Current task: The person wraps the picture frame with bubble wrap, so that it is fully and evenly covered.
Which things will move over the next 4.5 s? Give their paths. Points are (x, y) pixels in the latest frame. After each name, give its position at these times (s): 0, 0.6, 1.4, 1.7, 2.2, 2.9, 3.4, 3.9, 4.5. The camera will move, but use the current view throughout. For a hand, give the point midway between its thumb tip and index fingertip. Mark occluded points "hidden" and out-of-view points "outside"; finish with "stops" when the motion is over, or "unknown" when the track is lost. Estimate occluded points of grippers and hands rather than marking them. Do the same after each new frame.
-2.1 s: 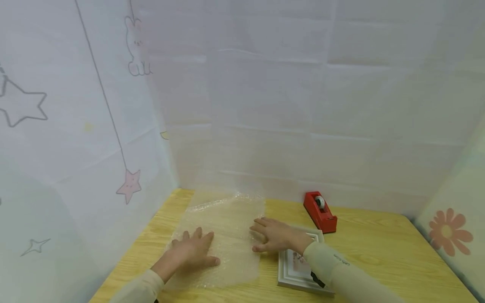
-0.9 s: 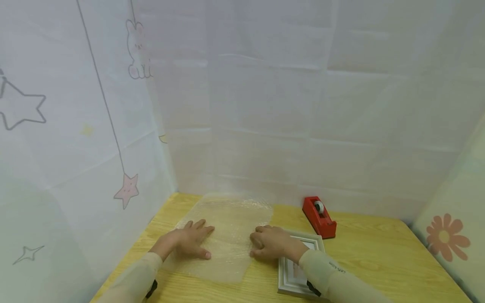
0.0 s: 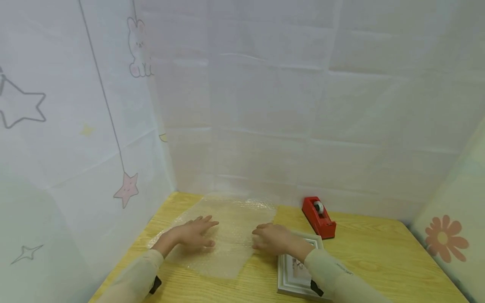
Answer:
silver picture frame: (302, 263) (302, 263) (303, 263) (304, 263) (303, 263) (302, 257) (285, 239) (258, 224) (260, 217)
left hand: (210, 232) (246, 230) (274, 256) (274, 263) (275, 256) (272, 250) (257, 237) (232, 221) (231, 214)
right hand: (247, 240) (287, 233) (314, 254) (313, 256) (315, 258) (315, 253) (298, 233) (271, 217) (274, 207)

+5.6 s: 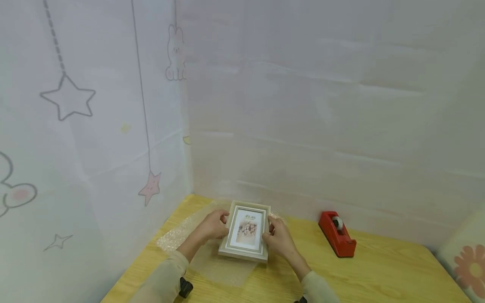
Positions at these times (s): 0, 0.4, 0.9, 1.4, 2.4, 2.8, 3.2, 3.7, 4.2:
silver picture frame: (246, 230) (243, 226) (239, 222) stops
left hand: (221, 224) (218, 221) (214, 216) (212, 219) stops
right hand: (261, 226) (256, 220) (249, 222) (246, 225) (248, 226) (252, 239) (245, 255) (237, 258) (238, 255)

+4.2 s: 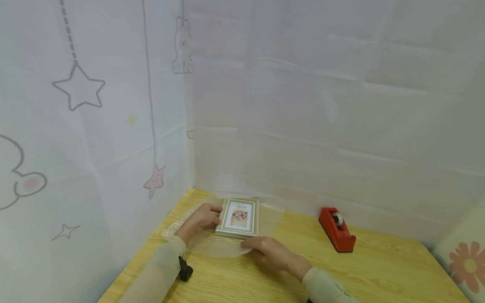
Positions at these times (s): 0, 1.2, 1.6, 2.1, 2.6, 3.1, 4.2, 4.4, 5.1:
clear bubble wrap sheet: (228, 229) (227, 221) (227, 220) (228, 220) stops
left hand: (215, 216) (224, 195) (223, 197) (229, 202) (240, 224) stops
right hand: (240, 249) (242, 230) (243, 224) (244, 222) (244, 224) (244, 224) (247, 202) (243, 200) (238, 197)

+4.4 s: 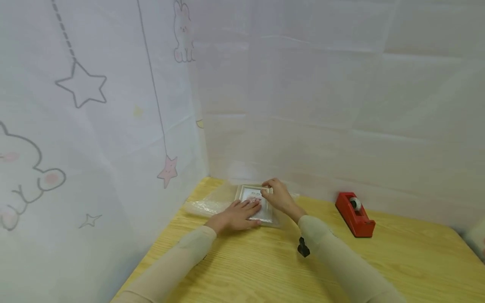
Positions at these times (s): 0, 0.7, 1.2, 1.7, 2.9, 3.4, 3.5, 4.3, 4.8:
clear bubble wrap sheet: (242, 206) (243, 205) (243, 206) (244, 206) (256, 216) (259, 216) stops
silver picture frame: (254, 204) (254, 204) (254, 204) (254, 204) (266, 216) stops
left hand: (255, 213) (255, 214) (255, 214) (255, 215) (265, 226) stops
right hand: (255, 188) (251, 186) (247, 186) (249, 185) (258, 195) (256, 198) (258, 198) (256, 201) (258, 205)

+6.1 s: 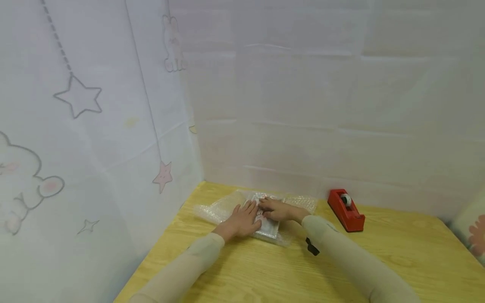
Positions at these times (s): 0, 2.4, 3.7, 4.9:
right hand: (255, 209) (291, 202) (268, 195) (259, 201)

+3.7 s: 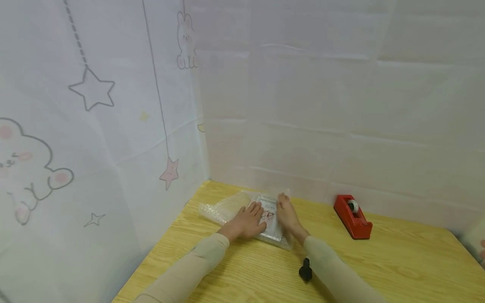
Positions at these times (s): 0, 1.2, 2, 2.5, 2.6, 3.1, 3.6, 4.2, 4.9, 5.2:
left hand: (259, 215) (256, 213) (255, 212) (256, 212) (256, 212) (255, 211) (250, 210) (215, 203) (208, 213) (214, 205)
right hand: (273, 197) (264, 203) (265, 205) (262, 196) (261, 197) (259, 201) (256, 204) (256, 204) unknown

